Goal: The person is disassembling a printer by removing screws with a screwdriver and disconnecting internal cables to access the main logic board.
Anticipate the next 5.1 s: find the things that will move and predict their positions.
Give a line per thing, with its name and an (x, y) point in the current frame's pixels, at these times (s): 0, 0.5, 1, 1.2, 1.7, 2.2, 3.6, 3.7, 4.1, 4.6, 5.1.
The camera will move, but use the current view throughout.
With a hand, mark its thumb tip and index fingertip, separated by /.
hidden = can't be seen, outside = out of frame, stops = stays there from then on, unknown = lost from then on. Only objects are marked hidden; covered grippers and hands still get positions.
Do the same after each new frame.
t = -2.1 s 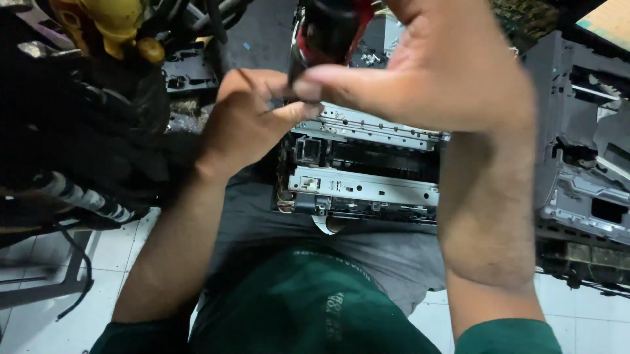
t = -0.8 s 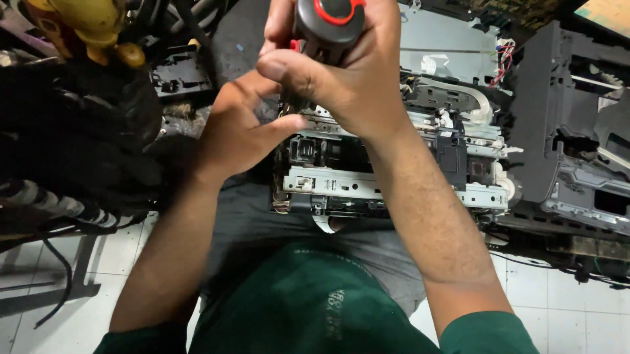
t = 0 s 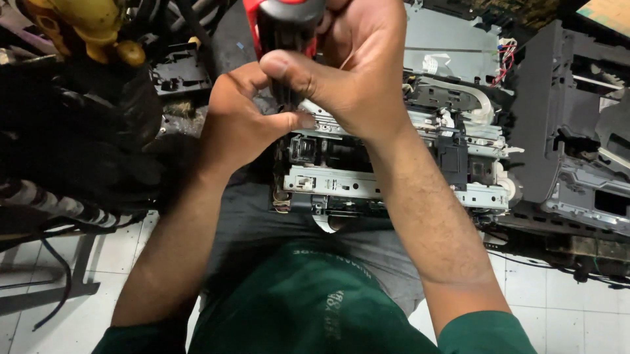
black and red screwdriver: (286, 43) (315, 41) (327, 45) (334, 42) (323, 31) (344, 34) (599, 193) (596, 192) (560, 193) (585, 210) outside
left hand: (316, 120)/(302, 89) (319, 121)/(300, 97) (314, 120)/(293, 103) (306, 115)/(298, 106) (293, 124)/(292, 100) (289, 132)/(285, 123) (289, 122)/(277, 126) (284, 119)/(275, 123) (245, 128)/(254, 114) (259, 140)/(258, 134) (369, 62)/(367, 64)
right hand: (266, 56)/(289, 5) (271, 48)/(303, 7) (274, 46)/(292, 29) (275, 46)/(301, 12) (292, 31)/(308, 4) (319, 29)/outside outside outside/(626, 197) outside/(611, 193) outside outside

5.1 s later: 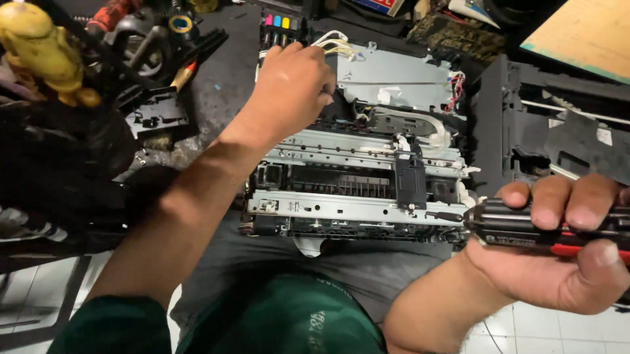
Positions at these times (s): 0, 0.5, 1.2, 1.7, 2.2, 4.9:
black and red screwdriver: (551, 228) (482, 138) (311, 71) (311, 75) (318, 81) (292, 92)
left hand: (326, 96)/(324, 98) (302, 126)/(313, 115) (295, 145)/(299, 135) (291, 146)/(295, 136) (293, 148)/(296, 133) (300, 145)/(310, 67)
right hand: (602, 246)/(614, 212) (475, 113)/(516, 72) (263, 55)/(283, 18) (267, 59)/(284, 14) (279, 69)/(294, 23) (325, 94)/(283, 86)

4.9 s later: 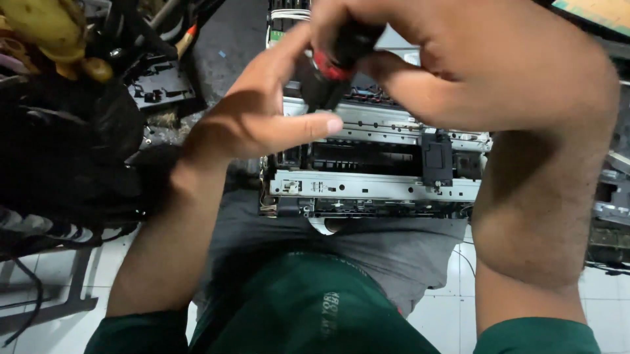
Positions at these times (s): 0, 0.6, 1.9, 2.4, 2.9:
black and red screwdriver: (335, 61) (328, 69) (344, 52) (327, 52) (353, 54)
left hand: (344, 124)/(353, 31) (331, 134)/(344, 69) (334, 113)/(307, 90) (330, 124)/(296, 108) (330, 117)/(319, 108)
right hand: (375, 63)/(325, 54) (341, 83)/(309, 34) (300, 38)/outside (295, 61)/(339, 2) (310, 49)/outside

